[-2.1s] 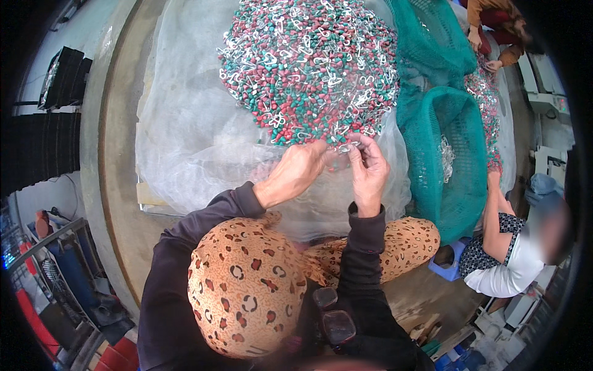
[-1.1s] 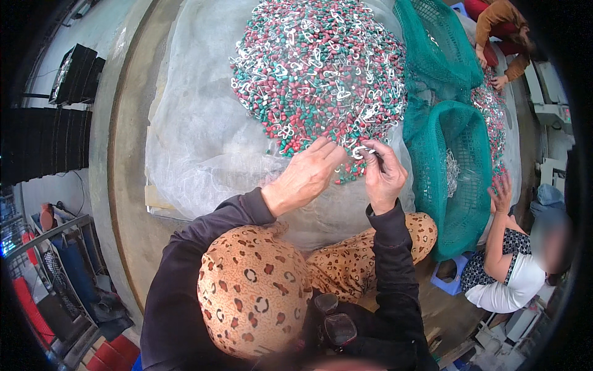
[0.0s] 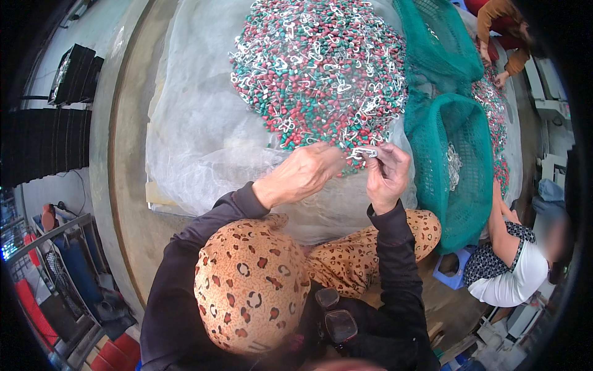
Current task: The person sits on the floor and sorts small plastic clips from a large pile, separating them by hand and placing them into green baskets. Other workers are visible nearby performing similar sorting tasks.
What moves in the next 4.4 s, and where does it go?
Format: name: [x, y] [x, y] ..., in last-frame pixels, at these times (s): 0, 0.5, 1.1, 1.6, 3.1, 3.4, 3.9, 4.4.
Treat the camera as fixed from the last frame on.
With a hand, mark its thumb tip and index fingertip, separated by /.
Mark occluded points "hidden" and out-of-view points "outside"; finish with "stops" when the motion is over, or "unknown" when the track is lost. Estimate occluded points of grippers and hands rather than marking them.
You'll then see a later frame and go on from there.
tangled bunch of silvery-white clips: [363, 153] [354, 150] [352, 151] [337, 160] [339, 161] [337, 154] [326, 156] [332, 150]
left hand: [340, 167]/[338, 165] [343, 166]/[342, 168] [343, 166]/[335, 178] [329, 176]/[318, 178] [327, 166]/[324, 179] [324, 157]/[321, 174] [321, 153]/[319, 172] [321, 158]/[317, 160]
right hand: [367, 156]/[382, 146] [359, 151]/[361, 139] [354, 151]/[357, 142] [340, 155]/[340, 145] [344, 157]/[345, 146] [339, 156]/[337, 151] [332, 156]/[332, 150] [338, 156]/[336, 142]

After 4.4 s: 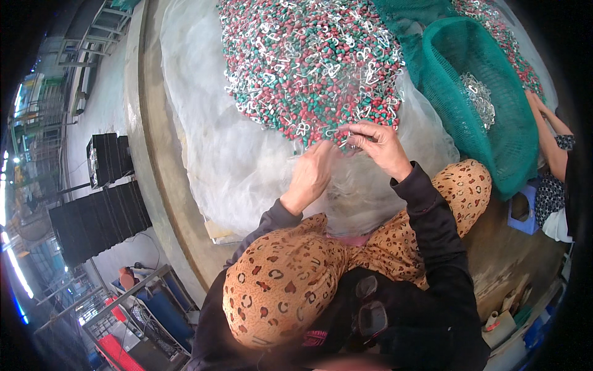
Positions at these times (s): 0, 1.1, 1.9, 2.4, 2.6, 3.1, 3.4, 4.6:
tangled bunch of silvery-white clips: [342, 136] [415, 105] [379, 110] [368, 107] [359, 102] [360, 111] [373, 113] [370, 109]
left hand: [334, 148]/[333, 151] [410, 115]/[405, 105] [372, 117]/[370, 109] [363, 110]/[363, 107] [357, 108]/[359, 103] [352, 110]/[358, 113] [360, 114]/[357, 113] [357, 112]/[353, 111]
right hand: [349, 140]/[342, 127] [416, 113]/[417, 98] [386, 111]/[384, 105] [375, 108]/[368, 102] [370, 109]/[363, 102] [361, 118]/[367, 118] [373, 119]/[371, 115] [368, 118]/[370, 114]

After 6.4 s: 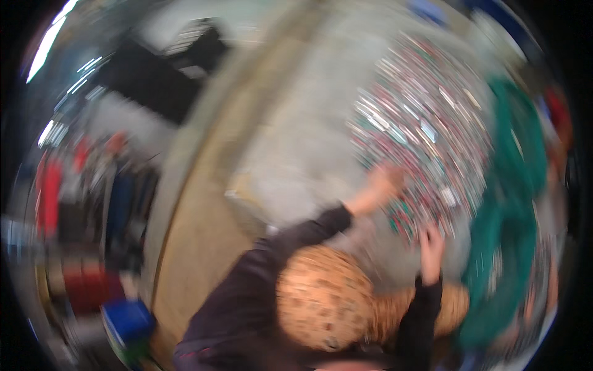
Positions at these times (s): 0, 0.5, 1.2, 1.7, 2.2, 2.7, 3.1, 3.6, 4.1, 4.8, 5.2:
handful of silvery-white hook clips: hidden hidden hidden [430, 206] [429, 210] [428, 214] [427, 218] [422, 222] [421, 218] [428, 211] [419, 218]
small bunch of silvery-white hook clips: hidden hidden hidden hidden hidden [410, 196] [408, 193] [396, 205] [411, 196] [393, 202] [384, 204]
left hand: [404, 186]/[408, 179] [526, 233]/[532, 219] [394, 193]/[394, 190] [403, 175]/[405, 182] [404, 196]/[406, 193] [410, 189]/[408, 191] [412, 185]/[416, 190] [403, 203]/[398, 206] [412, 189]/[407, 196] [388, 204]/[392, 200] [384, 206]/[385, 198]
right hand: [422, 228]/[418, 224] [527, 258]/[534, 258] [405, 199]/[411, 197] [428, 207]/[427, 201] [389, 231]/[391, 222] [420, 213]/[417, 207] [434, 218]/[432, 212] [430, 219]/[426, 214] [421, 220]/[425, 222] [428, 212]/[427, 208] [416, 218]/[423, 206]

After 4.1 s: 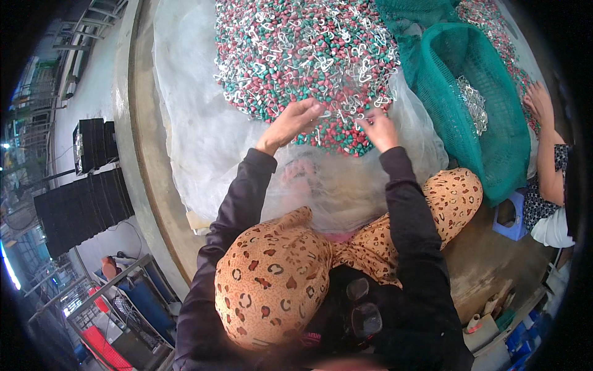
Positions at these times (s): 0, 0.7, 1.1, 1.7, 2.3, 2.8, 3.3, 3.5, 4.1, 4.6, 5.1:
handful of silvery-white hook clips: [361, 118] [355, 112] [358, 121] [363, 123] [357, 130] [367, 116] [367, 114] [356, 119] hidden hidden hidden
small bunch of silvery-white hook clips: [323, 113] [318, 129] [315, 136] [311, 116] hidden hidden hidden hidden hidden hidden hidden
left hand: [318, 106]/[319, 116] [316, 135]/[317, 127] [316, 137]/[311, 130] [321, 108]/[324, 106] [315, 114]/[305, 111] [300, 107]/[299, 113] [314, 111]/[307, 110] [335, 105]/[324, 102] [289, 95]/[277, 82] [319, 113]/[317, 103] [317, 101]/[320, 94]
right hand: [362, 120]/[370, 118] [355, 112]/[352, 109] [354, 124]/[354, 106] [358, 123]/[356, 119] [348, 131]/[353, 127] [375, 102]/[363, 109] [378, 102]/[352, 95] [368, 108]/[345, 102] [513, 108]/[509, 105] [345, 119]/[349, 107] [357, 107]/[348, 103]

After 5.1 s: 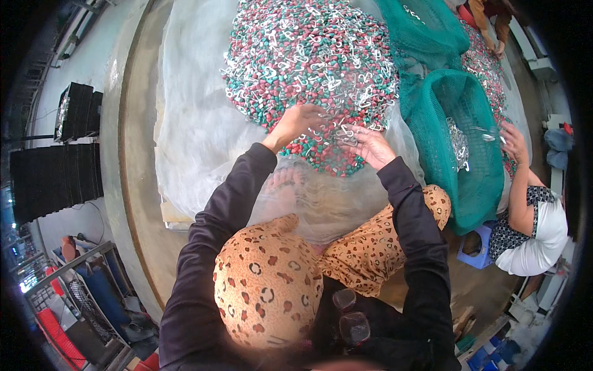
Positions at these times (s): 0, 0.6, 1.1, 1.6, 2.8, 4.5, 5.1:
handful of silvery-white hook clips: [349, 135] [347, 133] hidden hidden [342, 128] [375, 111] [368, 131]
small bunch of silvery-white hook clips: hidden [315, 116] [307, 127] [297, 139] [287, 126] [305, 121] [311, 113]
left hand: [320, 118]/[323, 112] [316, 117]/[321, 116] [321, 130]/[309, 127] [312, 126]/[313, 132] [286, 112]/[282, 121] [295, 127]/[296, 128] [330, 127]/[333, 121]
right hand: [355, 131]/[345, 126] [350, 128]/[340, 126] [338, 135]/[345, 131] [349, 128]/[350, 126] [348, 127]/[339, 118] [384, 107]/[370, 96] [373, 124]/[367, 112]

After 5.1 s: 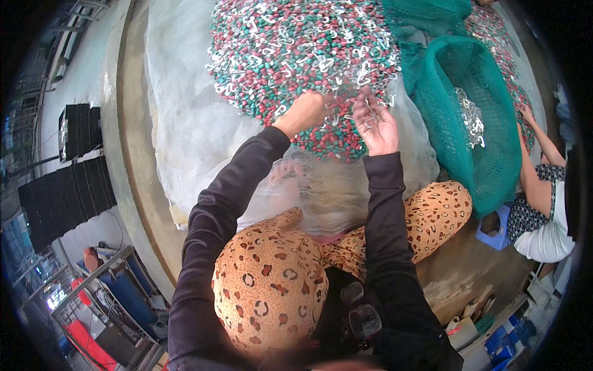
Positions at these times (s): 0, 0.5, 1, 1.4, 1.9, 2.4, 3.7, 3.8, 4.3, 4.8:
handful of silvery-white hook clips: [370, 111] [326, 112] [329, 112] [333, 112] [357, 119] [383, 127] [367, 125] [367, 125] [345, 107] [482, 129]
small bunch of silvery-white hook clips: [303, 99] [307, 89] [295, 88] [285, 87] [273, 86] hidden hidden hidden [340, 103] [482, 129]
left hand: [328, 110]/[331, 103] [303, 93]/[301, 100] [313, 101]/[316, 103] [303, 106]/[297, 107] [268, 72]/[273, 76] [326, 131]/[325, 121] [308, 114]/[302, 110] [305, 111]/[301, 107] [332, 108]/[339, 93] [303, 122]/[303, 112]
right hand: [374, 103]/[366, 90] [324, 116]/[330, 117] [341, 111]/[339, 109] [336, 111]/[330, 108] [346, 108]/[342, 102] [392, 119]/[374, 108] [361, 104]/[370, 115] [366, 104]/[369, 113] [346, 97]/[343, 81] [471, 120]/[489, 118]

